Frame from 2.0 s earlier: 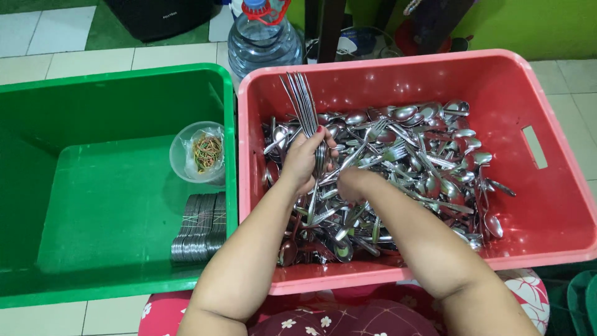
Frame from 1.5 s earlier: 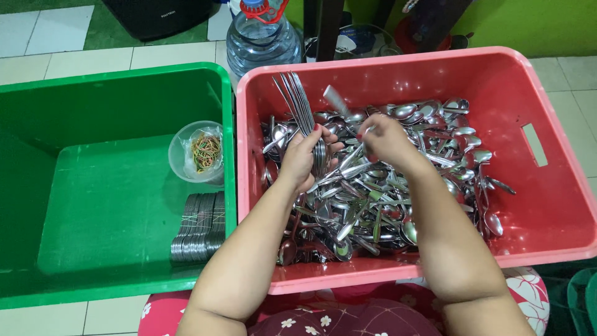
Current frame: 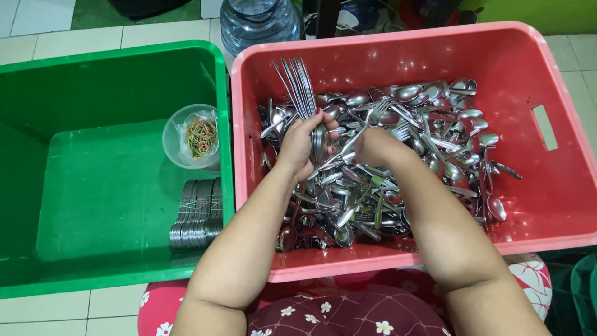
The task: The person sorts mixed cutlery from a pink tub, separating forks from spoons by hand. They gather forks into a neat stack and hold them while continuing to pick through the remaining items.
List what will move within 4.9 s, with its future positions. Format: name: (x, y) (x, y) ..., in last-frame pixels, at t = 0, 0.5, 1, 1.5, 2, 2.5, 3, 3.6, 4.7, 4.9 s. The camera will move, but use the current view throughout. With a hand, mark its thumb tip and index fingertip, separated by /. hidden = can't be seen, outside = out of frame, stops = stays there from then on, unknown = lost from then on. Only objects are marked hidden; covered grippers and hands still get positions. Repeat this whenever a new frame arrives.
stack of steel cutlery: (307, 107) (306, 106) (307, 106) (306, 106) (338, 127) (354, 137) (307, 105) (301, 101) (308, 111) (310, 112)
steel spoon: hidden hidden (346, 148) (351, 144) (373, 139) hidden hidden hidden hidden hidden
left hand: (318, 108)/(325, 118) (316, 109)/(325, 119) (317, 109)/(326, 122) (316, 109)/(324, 121) (347, 133)/(353, 142) (363, 147)/(362, 152) (321, 108)/(325, 111) (312, 102)/(319, 108) (321, 114)/(326, 110) (325, 115)/(330, 113)
right hand: (359, 160)/(357, 159) (345, 170)/(348, 169) (344, 137)/(336, 137) (340, 133)/(343, 127) (391, 80)/(375, 97) (379, 85)/(367, 106) (358, 114)/(357, 119) (323, 178)/(325, 174) (332, 122)/(332, 117) (331, 125)/(327, 121)

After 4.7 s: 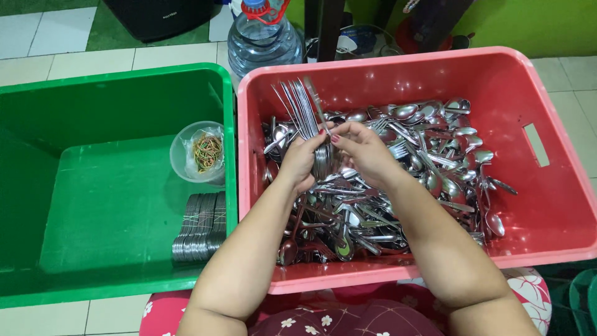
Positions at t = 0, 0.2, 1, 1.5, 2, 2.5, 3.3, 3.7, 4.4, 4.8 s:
stack of steel cutlery: (310, 128) (311, 128) (299, 124) (301, 123) (303, 124) (329, 138) (306, 126) (301, 122) (301, 127) (314, 132)
steel spoon: hidden hidden hidden hidden (353, 168) (350, 130) hidden hidden hidden hidden
left hand: (322, 131)/(326, 127) (326, 132)/(330, 130) (306, 118)/(316, 122) (314, 122)/(326, 143) (318, 124)/(335, 133) (339, 151)/(340, 162) (317, 124)/(325, 140) (311, 119)/(319, 136) (316, 126)/(324, 136) (330, 136)/(343, 140)
right hand: (332, 138)/(332, 133) (332, 141)/(327, 137) (358, 170)/(354, 165) (357, 194)/(349, 197) (350, 153)/(353, 162) (342, 129)/(337, 118) (364, 168)/(361, 164) (355, 196)/(347, 192) (338, 178)/(336, 173) (377, 100)/(357, 101)

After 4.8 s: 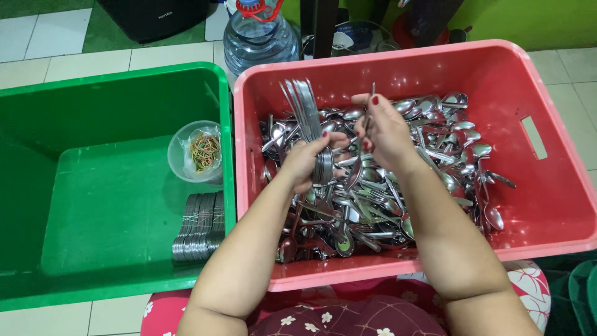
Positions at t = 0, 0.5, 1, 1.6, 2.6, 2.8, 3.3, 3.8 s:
stack of steel cutlery: (312, 129) (331, 137) (337, 142) (299, 124) (303, 127) (303, 127) (308, 130) (334, 141)
steel spoon: (365, 131) (354, 126) hidden hidden hidden hidden hidden hidden
steel spoon: hidden hidden hidden hidden hidden hidden (360, 145) (356, 133)
left hand: (327, 132)/(341, 136) (342, 147)/(347, 153) (346, 153)/(352, 163) (310, 120)/(318, 135) (315, 124)/(322, 139) (315, 124)/(322, 139) (319, 127)/(326, 142) (346, 147)/(350, 159)
right hand: (374, 95)/(354, 96) (345, 117)/(347, 96) (349, 115)/(347, 99) (363, 159)/(364, 162) (347, 197)/(344, 188) (339, 191)/(340, 187) (368, 104)/(358, 92) (359, 105)/(358, 87)

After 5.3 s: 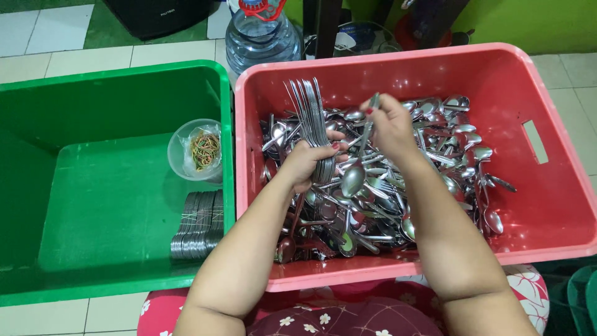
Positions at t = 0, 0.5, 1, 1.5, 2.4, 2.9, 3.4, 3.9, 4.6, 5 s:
stack of steel cutlery: (315, 130) (330, 136) (314, 128) (311, 130) (316, 131) (311, 128) (311, 128) (311, 128) (311, 130) (320, 133)
steel spoon: (361, 149) (357, 131) hidden hidden hidden hidden hidden hidden hidden hidden
pair of steel spoons: hidden hidden hidden hidden hidden hidden hidden hidden (355, 143) (367, 140)
left hand: (338, 145)/(340, 135) (346, 161)/(352, 145) (335, 142)/(335, 133) (336, 146)/(332, 130) (338, 149)/(336, 132) (332, 144)/(329, 130) (332, 145)/(329, 131) (332, 145)/(329, 130) (331, 145)/(328, 131) (340, 152)/(339, 137)
right hand: (372, 111)/(362, 107) (357, 105)/(356, 98) (339, 176)/(343, 166) (343, 158)/(348, 161) (361, 118)/(357, 118) (354, 164)/(352, 164) (353, 180)/(355, 171) (336, 177)/(338, 175) (348, 119)/(353, 128) (364, 102)/(363, 94)

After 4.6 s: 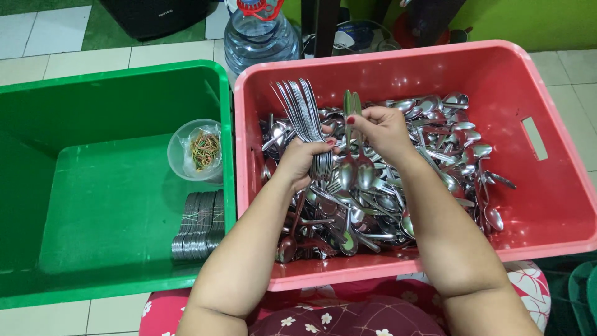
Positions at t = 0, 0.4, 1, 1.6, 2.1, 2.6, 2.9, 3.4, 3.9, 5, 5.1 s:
stack of steel cutlery: (311, 129) (319, 132) (333, 139) (313, 130) (313, 128) (316, 127) (316, 127) (320, 127) (307, 123) (336, 140) (336, 140)
pair of steel spoons: (354, 142) (366, 139) (362, 146) hidden hidden hidden hidden hidden hidden hidden hidden
steel spoon: hidden hidden hidden hidden hidden (371, 105) (355, 118) hidden hidden hidden hidden
left hand: (331, 144)/(328, 130) (339, 151)/(338, 136) (350, 168)/(350, 151) (332, 135)/(333, 132) (331, 137)/(333, 128) (338, 149)/(334, 116) (339, 150)/(333, 118) (340, 159)/(335, 135) (332, 137)/(325, 117) (347, 174)/(352, 143) (349, 173)/(353, 147)
right hand: (348, 117)/(353, 127) (363, 101)/(362, 92) (358, 105)/(362, 84) (349, 141)/(343, 141) (329, 162)/(328, 159) (368, 107)/(374, 105) (350, 121)/(353, 117) (339, 118)/(334, 125) (307, 193)/(306, 186) (362, 96)/(370, 110) (354, 99)/(365, 109)

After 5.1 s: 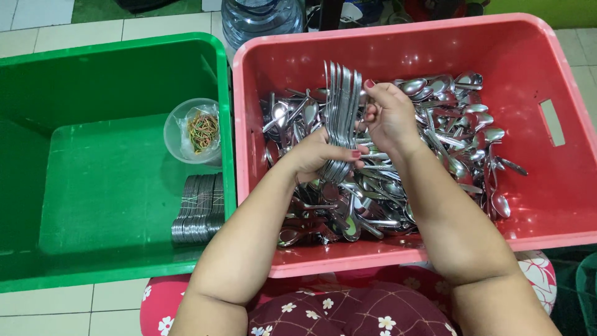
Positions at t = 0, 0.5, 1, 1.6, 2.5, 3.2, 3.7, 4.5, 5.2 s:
stack of steel cutlery: (341, 123) (320, 107) (316, 103) (314, 104) (313, 105) (317, 104) (318, 106) (310, 105) (315, 104)
left hand: (354, 159)/(359, 131) (342, 135)/(343, 95) (339, 126)/(336, 104) (335, 127)/(334, 97) (338, 129)/(331, 100) (343, 130)/(335, 101) (341, 133)/(334, 102) (338, 127)/(329, 104) (339, 132)/(330, 114)
right hand: (363, 79)/(374, 90) (331, 169)/(333, 154) (306, 173)/(315, 171) (325, 166)/(328, 167) (365, 99)/(370, 79) (349, 108)/(346, 105) (318, 147)/(314, 153) (355, 99)/(355, 105) (344, 97)/(341, 89)

